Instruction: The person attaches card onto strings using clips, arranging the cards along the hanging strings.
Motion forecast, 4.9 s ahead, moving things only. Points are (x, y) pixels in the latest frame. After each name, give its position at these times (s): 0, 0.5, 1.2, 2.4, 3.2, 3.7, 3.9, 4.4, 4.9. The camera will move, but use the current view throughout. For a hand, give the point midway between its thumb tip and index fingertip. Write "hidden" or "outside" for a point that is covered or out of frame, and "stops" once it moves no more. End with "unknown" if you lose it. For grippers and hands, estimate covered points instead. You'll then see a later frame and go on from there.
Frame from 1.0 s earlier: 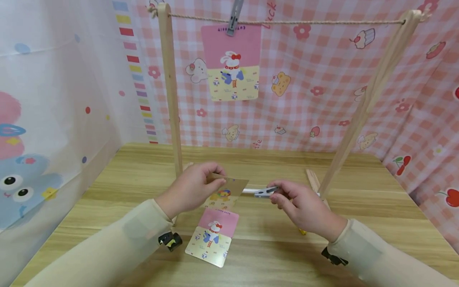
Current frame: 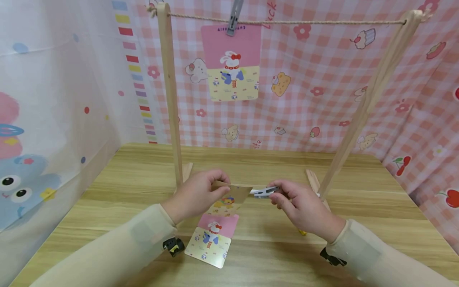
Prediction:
tan lion card: (229, 200) (230, 200) (232, 197) (232, 198) (232, 195) (234, 183) (238, 178) (245, 165) (249, 145)
gray clothespin: (265, 192) (266, 191) (267, 189) (266, 188) (265, 184) (271, 174) (271, 168) (275, 153) (281, 128)
left hand: (229, 187) (230, 186) (232, 184) (232, 186) (233, 181) (236, 169) (238, 164) (245, 150) (248, 130)
right hand: (265, 191) (266, 191) (266, 190) (265, 188) (265, 182) (270, 172) (272, 168) (276, 154) (281, 130)

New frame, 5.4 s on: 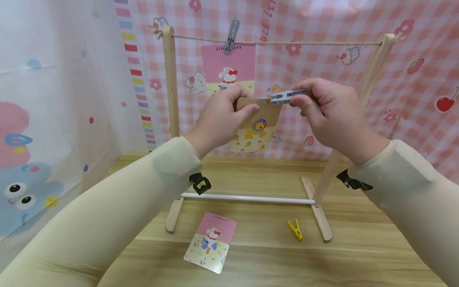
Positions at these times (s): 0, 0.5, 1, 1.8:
tan lion card: (257, 126) (262, 108) (263, 95) (266, 90)
gray clothespin: (285, 97) (292, 49) (290, 33) (284, 43)
left hand: (253, 110) (258, 89) (258, 79) (260, 76)
right hand: (286, 98) (292, 51) (289, 36) (283, 43)

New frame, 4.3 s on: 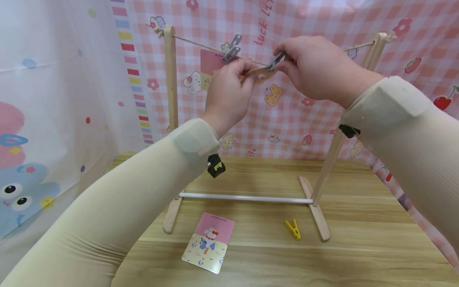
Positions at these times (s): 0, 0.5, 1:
left hand: (258, 75) (252, 73) (246, 74)
right hand: (271, 64) (272, 50) (272, 49)

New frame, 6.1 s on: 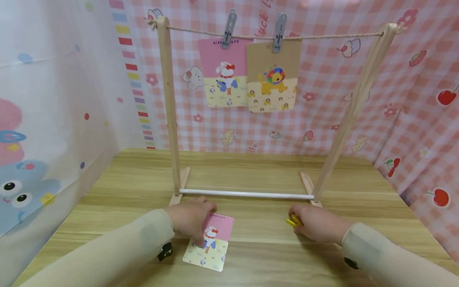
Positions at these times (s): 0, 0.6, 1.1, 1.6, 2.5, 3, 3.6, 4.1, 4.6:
pink and yellow bunny card: (209, 241) (208, 238) (212, 234) (215, 230) (230, 216) (238, 210) (250, 201) (262, 195) (270, 190)
yellow clothespin: (293, 221) (292, 221) (291, 212) (288, 206) (283, 198) (286, 193) (290, 183) (301, 174) (307, 167)
left hand: (210, 225) (206, 223) (212, 213) (221, 204) (233, 192) (240, 186) (252, 178) (262, 172) (269, 168)
right hand: (287, 222) (285, 222) (285, 211) (282, 202) (280, 197) (283, 193) (290, 184) (300, 175) (307, 170)

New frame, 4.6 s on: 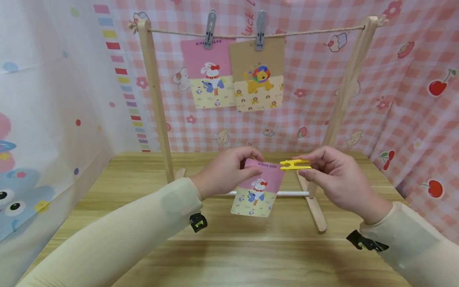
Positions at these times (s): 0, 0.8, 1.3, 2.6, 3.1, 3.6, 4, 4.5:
pink and yellow bunny card: (257, 188) (264, 183) (264, 183) (265, 181) (266, 175) (268, 169) (271, 163) (271, 151)
yellow clothespin: (295, 164) (300, 158) (299, 159) (300, 155) (302, 150) (304, 143) (306, 138) (303, 132)
left hand: (261, 166) (267, 161) (268, 161) (268, 160) (269, 155) (271, 149) (271, 144) (271, 129)
right hand: (297, 167) (301, 162) (301, 161) (304, 158) (305, 154) (305, 146) (308, 141) (305, 134)

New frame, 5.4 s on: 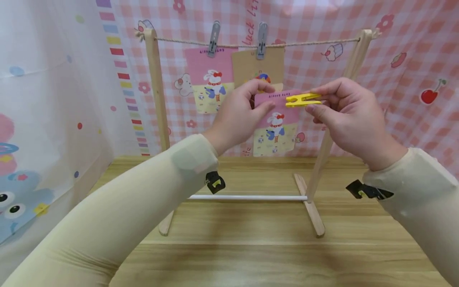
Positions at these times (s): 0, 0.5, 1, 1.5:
pink and yellow bunny card: (277, 124) (285, 110) (294, 91) (291, 88)
yellow clothespin: (303, 100) (310, 73) (322, 37) (316, 41)
left hand: (273, 100) (279, 86) (290, 71) (288, 71)
right hand: (305, 105) (311, 79) (322, 43) (315, 42)

